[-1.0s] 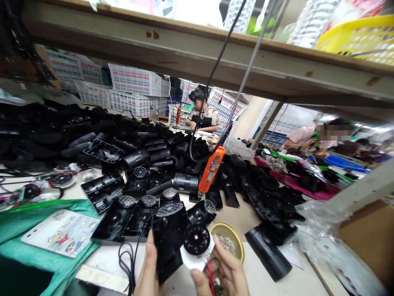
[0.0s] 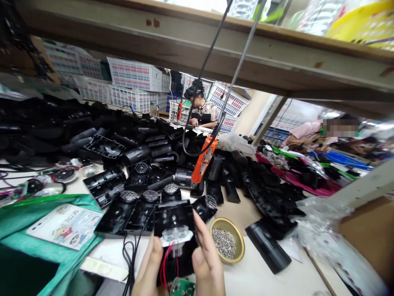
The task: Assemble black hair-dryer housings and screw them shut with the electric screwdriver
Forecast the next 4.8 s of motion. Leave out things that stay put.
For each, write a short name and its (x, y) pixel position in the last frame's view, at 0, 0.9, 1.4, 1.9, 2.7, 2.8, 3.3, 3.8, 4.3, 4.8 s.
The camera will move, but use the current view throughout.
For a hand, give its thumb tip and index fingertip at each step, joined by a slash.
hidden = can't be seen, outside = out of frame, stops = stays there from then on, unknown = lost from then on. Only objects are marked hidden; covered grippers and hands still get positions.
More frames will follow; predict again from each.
black housing half with honeycomb grille: (175, 237) (179, 242) (170, 235) (155, 218) (159, 222) (159, 223) (166, 227) (164, 222) (161, 223) (148, 222)
fan motor with white bracket and wired circuit board: (176, 238) (178, 245) (170, 233) (156, 221) (159, 221) (160, 222) (167, 229) (166, 227) (161, 224) (155, 225)
right hand: (198, 243)/(197, 212) (189, 242)/(194, 214) (179, 270)/(196, 221) (183, 255)/(184, 242) (172, 249)/(171, 247) (173, 251)/(170, 252) (171, 246)/(174, 251) (171, 246)/(175, 251) (197, 230)/(192, 232) (179, 239)/(171, 224)

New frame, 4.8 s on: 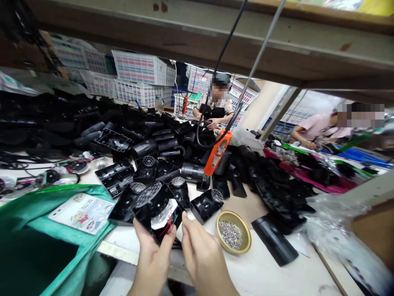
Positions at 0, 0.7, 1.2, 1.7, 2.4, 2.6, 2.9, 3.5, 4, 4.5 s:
black housing half with honeycomb grille: (158, 212) (164, 210) (161, 210) (162, 212) (168, 215) (169, 218) (177, 221) (179, 226) (180, 222) (183, 222)
fan motor with white bracket and wired circuit board: (164, 215) (165, 210) (162, 209) (162, 213) (168, 218) (169, 220) (177, 218) (177, 222) (180, 221) (183, 220)
black curved housing cover: hidden hidden hidden hidden hidden hidden hidden hidden (238, 185) (246, 205)
left hand: (173, 215)/(147, 200) (176, 220)/(152, 194) (171, 219)/(149, 195) (165, 225)/(152, 196) (166, 213)/(155, 195) (168, 214)/(157, 196) (171, 230)/(162, 197) (167, 240)/(161, 200) (185, 225)/(165, 200) (187, 232)/(167, 203)
right hand: (188, 229)/(179, 214) (189, 233)/(178, 219) (186, 235)/(180, 219) (184, 239)/(174, 231) (176, 218)/(173, 198) (178, 216)/(172, 202) (188, 209)/(179, 205) (199, 208)/(196, 199) (233, 191)/(235, 190) (256, 204)/(255, 202)

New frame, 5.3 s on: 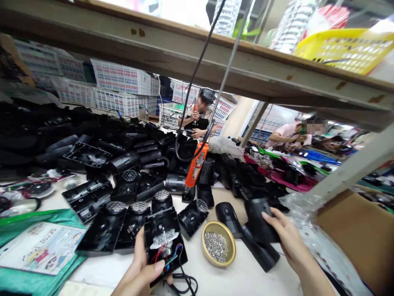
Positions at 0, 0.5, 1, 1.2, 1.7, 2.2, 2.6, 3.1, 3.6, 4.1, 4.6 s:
black housing half with honeycomb grille: (164, 243) (165, 245) (165, 245) (163, 246) (165, 254) (166, 256) (161, 262) (170, 245) (154, 236) (152, 237) (150, 241)
black curved housing cover: (260, 219) (248, 229) (258, 223) (235, 241) (178, 256) (177, 258) (172, 267) (174, 249) (161, 235) (157, 235) (155, 239)
black power cord: (184, 284) (184, 284) (184, 284) (184, 284) (184, 284) (184, 284) (184, 284) (184, 284) (170, 293) (175, 278) (169, 289)
left hand: (161, 252)/(147, 220) (162, 252)/(148, 221) (146, 238)/(151, 218) (138, 232)/(160, 225) (139, 249)/(155, 220) (145, 244)/(154, 220) (141, 256)/(141, 228) (162, 240)/(159, 214) (153, 217)/(165, 218) (144, 224)/(163, 215) (145, 228)/(161, 221)
right hand: (262, 209)/(257, 207) (247, 227)/(250, 223) (253, 223)/(262, 214) (235, 237)/(237, 212) (173, 267)/(192, 224) (175, 267)/(190, 224) (171, 272)/(184, 227) (175, 256)/(192, 219) (182, 252)/(182, 232) (187, 247)/(182, 241) (181, 249)/(176, 251)

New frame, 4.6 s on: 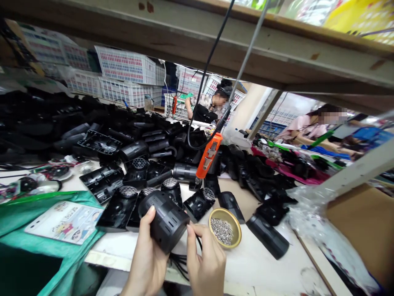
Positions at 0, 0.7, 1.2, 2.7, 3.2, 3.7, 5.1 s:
black housing half with honeycomb grille: (161, 222) (186, 255) (185, 258) hidden hidden (202, 222) hidden
black curved housing cover: (166, 220) (187, 240) (187, 244) hidden hidden (204, 227) hidden
black power cord: (180, 263) hidden hidden hidden hidden (137, 246) (137, 246)
left hand: (156, 210)/(170, 205) (156, 247)/(174, 221) (168, 221)/(177, 231) unknown
right hand: (191, 230)/(186, 232) (211, 240)/(209, 226) (206, 250)/(206, 231) unknown

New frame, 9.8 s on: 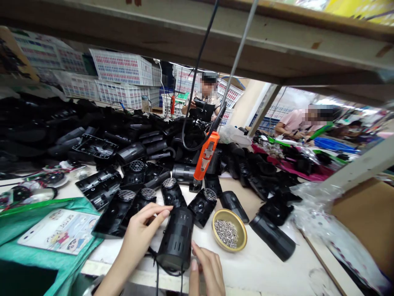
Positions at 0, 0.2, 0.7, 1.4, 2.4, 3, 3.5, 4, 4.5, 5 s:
left hand: (167, 212)/(171, 211) (175, 211)/(180, 210) (172, 214)/(180, 209) (140, 246)/(146, 246) (134, 253)/(138, 237) (115, 240)/(113, 234) (169, 251)/(177, 246) (169, 255)/(184, 247) (171, 240)/(171, 211) (174, 225)/(160, 209)
right hand: (197, 261)/(192, 245) (198, 260)/(192, 246) (195, 260)/(190, 247) (184, 264)/(178, 252) (185, 257)/(180, 250) (185, 258)/(180, 249) (185, 260)/(180, 248) (184, 261)/(186, 238) (181, 261)/(183, 239) (179, 268)/(179, 243)

